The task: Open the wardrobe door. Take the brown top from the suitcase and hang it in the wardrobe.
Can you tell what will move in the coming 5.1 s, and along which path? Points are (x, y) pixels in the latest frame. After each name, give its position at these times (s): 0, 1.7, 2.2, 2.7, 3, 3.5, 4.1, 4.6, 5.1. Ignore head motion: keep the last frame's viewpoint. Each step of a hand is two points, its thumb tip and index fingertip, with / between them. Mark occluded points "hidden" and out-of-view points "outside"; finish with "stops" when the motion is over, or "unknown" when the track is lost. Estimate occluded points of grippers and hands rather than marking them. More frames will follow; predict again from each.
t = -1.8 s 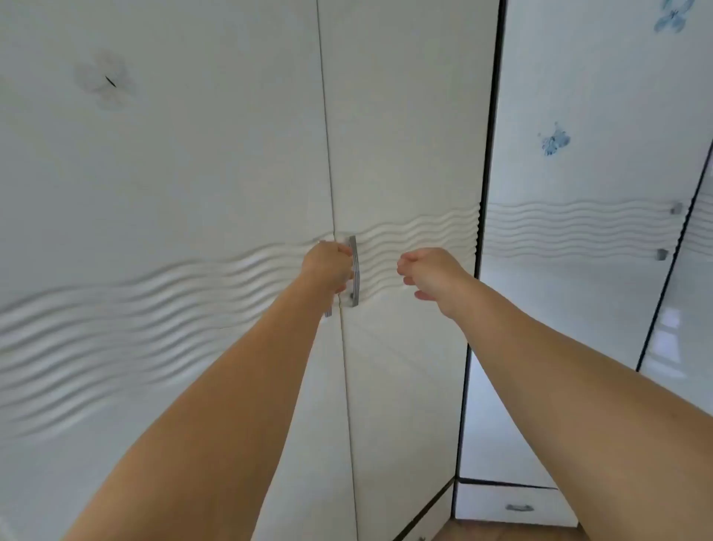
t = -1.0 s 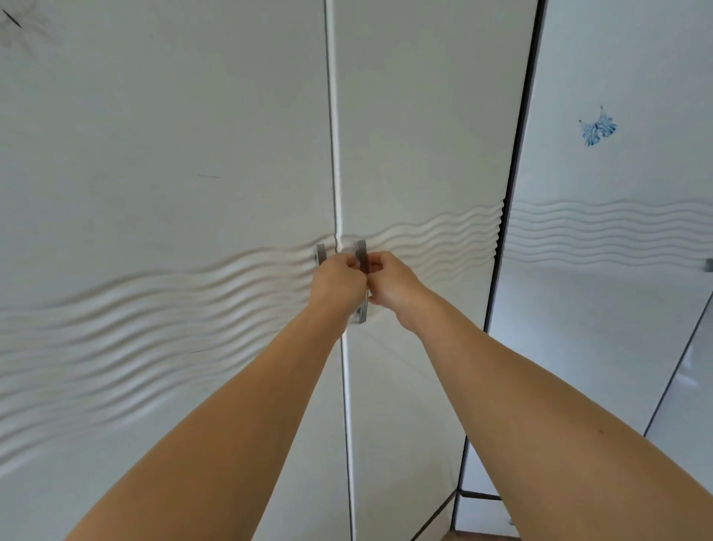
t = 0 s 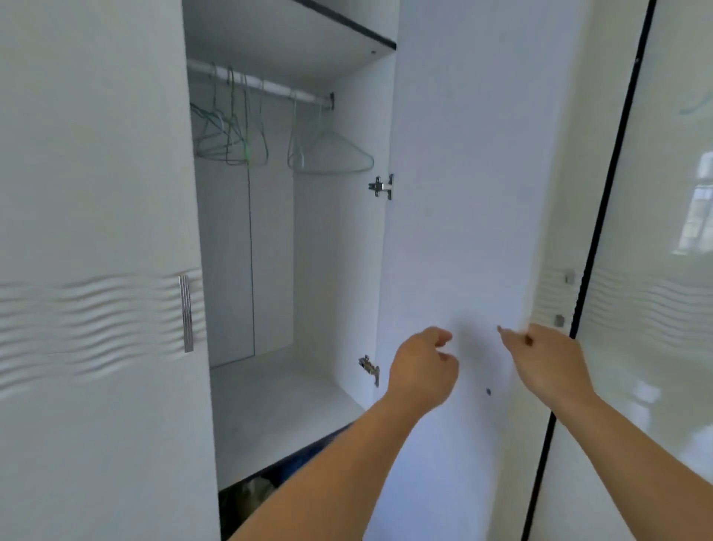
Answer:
white wardrobe door (right-hinged): (468, 268) (517, 182) stops
white wardrobe door (left-hinged): (100, 273) (97, 275) outside hidden hidden hidden hidden hidden hidden
left hand: (442, 351)/(448, 329) (234, 349)/(230, 339) unknown
right hand: (507, 328)/(529, 359) (254, 309)/(271, 313) outside/(13, 370) outside outside outside outside outside outside

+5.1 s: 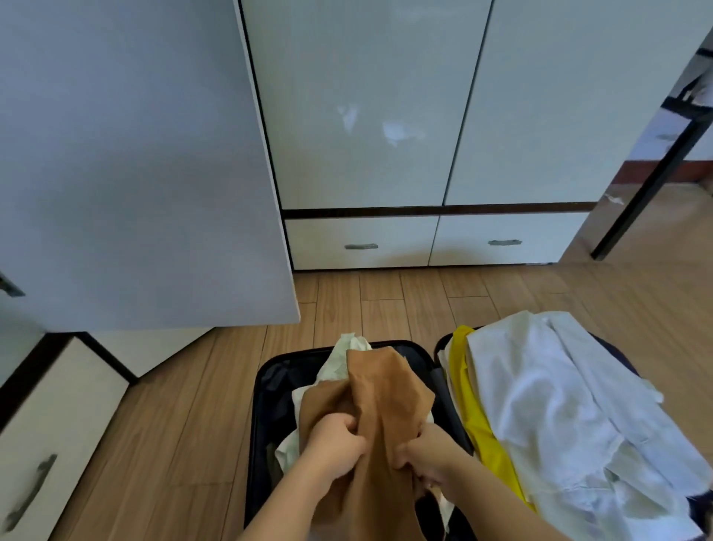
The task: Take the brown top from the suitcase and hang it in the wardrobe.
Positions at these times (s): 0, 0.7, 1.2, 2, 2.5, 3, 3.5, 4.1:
brown embroidered sleeveless top: (377, 441) outside hidden hidden hidden hidden hidden hidden

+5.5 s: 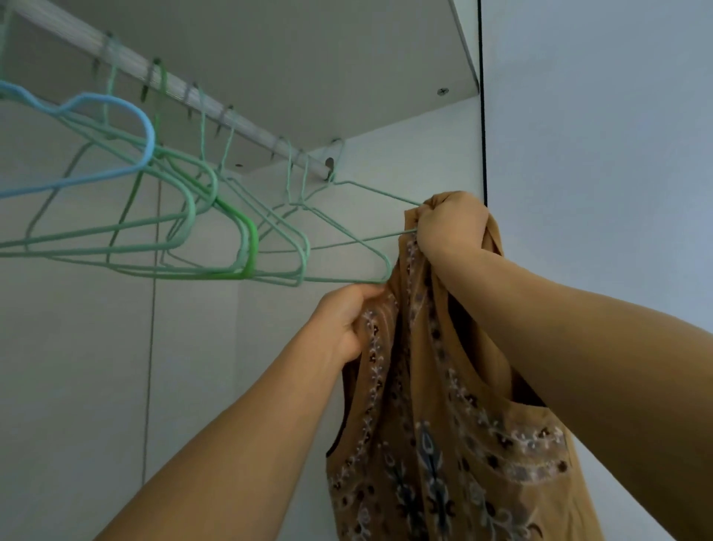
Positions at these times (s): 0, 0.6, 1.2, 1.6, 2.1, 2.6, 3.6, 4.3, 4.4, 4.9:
brown embroidered sleeveless top: (446, 396) (537, 522) outside hidden hidden outside outside outside outside hidden
pale green wire hanger: (354, 214) (461, 279) outside outside hidden outside hidden hidden hidden hidden
left hand: (386, 295)/(394, 292) (399, 319)/(407, 344) (575, 429)/(591, 434) (660, 488)/(699, 504) outside outside outside outside outside outside
right hand: (429, 204)/(423, 212) (605, 313)/(594, 324) outside unknown

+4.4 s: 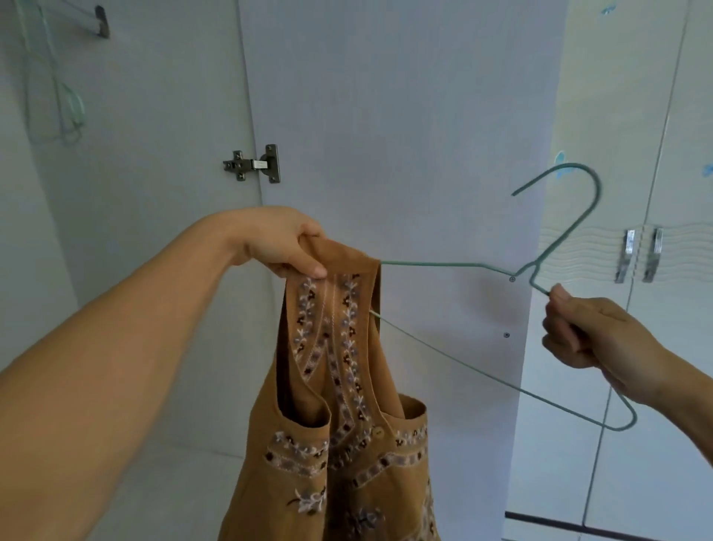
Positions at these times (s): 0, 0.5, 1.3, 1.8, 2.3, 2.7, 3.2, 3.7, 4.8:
brown embroidered sleeveless top: (334, 413) (366, 410) (383, 415) (414, 413) (422, 404) (433, 370) (327, 339) (279, 284) (150, 249)
pale green wire hanger: (501, 318) (418, 288) (347, 296) (358, 292) (404, 274) (443, 226) (340, 166) (258, 157) (114, 111)
left hand: (327, 282)/(337, 264) (410, 234)/(404, 241) (331, 250)/(339, 263) (345, 248)/(350, 256) (386, 231)/(395, 240) (302, 236)/(304, 244) (212, 145)/(224, 159) (176, 164)/(165, 148) (132, 156)/(129, 153)
right hand: (552, 291)/(581, 341) (453, 253)/(451, 287) (492, 302)/(502, 314) (505, 282)/(500, 288) (455, 270)/(481, 279) (474, 187)/(484, 212) (418, 187)/(431, 207) (319, 135)/(342, 165) (166, 106)/(169, 115)

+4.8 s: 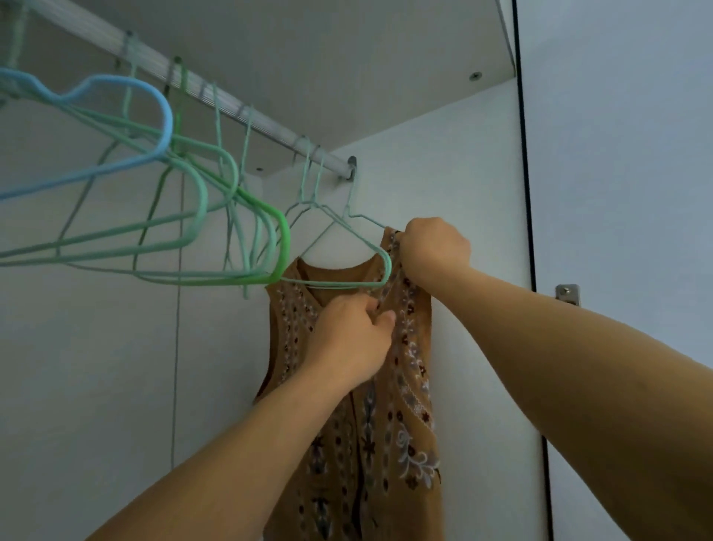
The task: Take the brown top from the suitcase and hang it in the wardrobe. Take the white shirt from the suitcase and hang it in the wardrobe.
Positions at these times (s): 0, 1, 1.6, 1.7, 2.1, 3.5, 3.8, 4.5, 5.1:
pale green wire hanger: (329, 250) (335, 219) (529, 344) (643, 458) hidden hidden hidden hidden hidden
left hand: (390, 303)/(376, 296) (383, 281)/(370, 267) (502, 383)/(446, 357) (547, 429)/(452, 386) outside unknown
right hand: (420, 239)/(416, 248) (380, 222)/(369, 232) (669, 337)/(665, 374) outside unknown

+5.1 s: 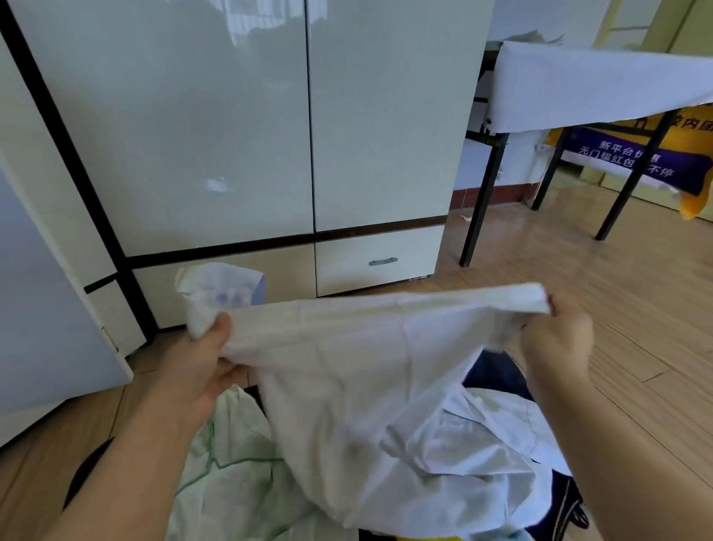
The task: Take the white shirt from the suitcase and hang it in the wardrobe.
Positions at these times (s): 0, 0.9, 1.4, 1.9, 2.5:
white shirt: (384, 407) (344, 422) (445, 357) (412, 375) (424, 364)
left hand: (229, 311)/(239, 310) (271, 269)/(315, 285) (295, 370)/(278, 349) (387, 310)/(399, 301) (308, 289)/(328, 294)
right hand: (541, 320)/(522, 294) (396, 432)/(378, 404) (579, 222)/(569, 213) (463, 301)/(436, 254) (536, 241)/(542, 235)

